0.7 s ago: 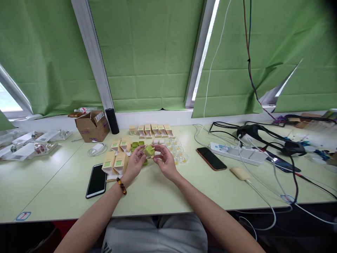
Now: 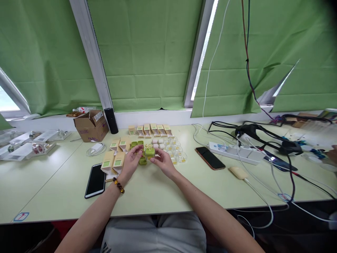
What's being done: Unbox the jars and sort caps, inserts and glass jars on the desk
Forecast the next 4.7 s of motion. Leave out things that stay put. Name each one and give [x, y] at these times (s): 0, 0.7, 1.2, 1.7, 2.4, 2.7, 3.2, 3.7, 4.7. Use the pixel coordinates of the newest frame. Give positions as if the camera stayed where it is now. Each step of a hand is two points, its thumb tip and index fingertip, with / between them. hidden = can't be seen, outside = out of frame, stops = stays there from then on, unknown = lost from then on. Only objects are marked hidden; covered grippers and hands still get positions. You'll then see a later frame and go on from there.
green square cap: [150, 151] [149, 152] [151, 156] [160, 150] [164, 154] [164, 154] [166, 150] [151, 156] [142, 149]
small clear glass jar: [150, 156] [149, 157] [147, 157] [143, 152] [139, 149] [140, 153] [159, 171] [160, 174] [184, 165]
left hand: [143, 151]/[143, 147] [151, 160]/[149, 150] [152, 162]/[150, 152] [146, 157]/[143, 146] [138, 149]/[138, 144] [138, 148]/[140, 152] [161, 175]/[158, 170] [153, 161]/[153, 150] [143, 152]/[139, 145]
right hand: [150, 159]/[149, 150] [150, 157]/[150, 149] [154, 152]/[154, 154] [162, 146]/[163, 149] [162, 149]/[164, 151] [162, 148]/[165, 150] [168, 142]/[169, 147] [151, 150]/[153, 152] [193, 168]/[188, 169]

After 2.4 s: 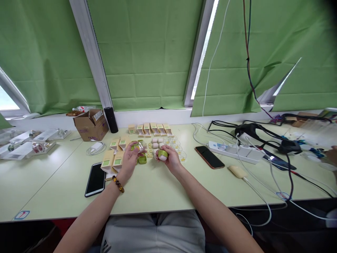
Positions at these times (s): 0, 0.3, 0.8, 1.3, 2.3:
green square cap: [163, 153] [163, 153] [166, 149] [151, 155] [142, 148]
small clear glass jar: [138, 148] [140, 152] [158, 169] [159, 173] [183, 164]
left hand: [138, 148]/[138, 143] [138, 147]/[139, 151] [161, 174]/[158, 169] [152, 160]/[153, 149] [142, 151]/[139, 144]
right hand: [161, 148]/[163, 150] [162, 147]/[164, 149] [167, 141]/[169, 146] [151, 149]/[152, 151] [193, 167]/[187, 168]

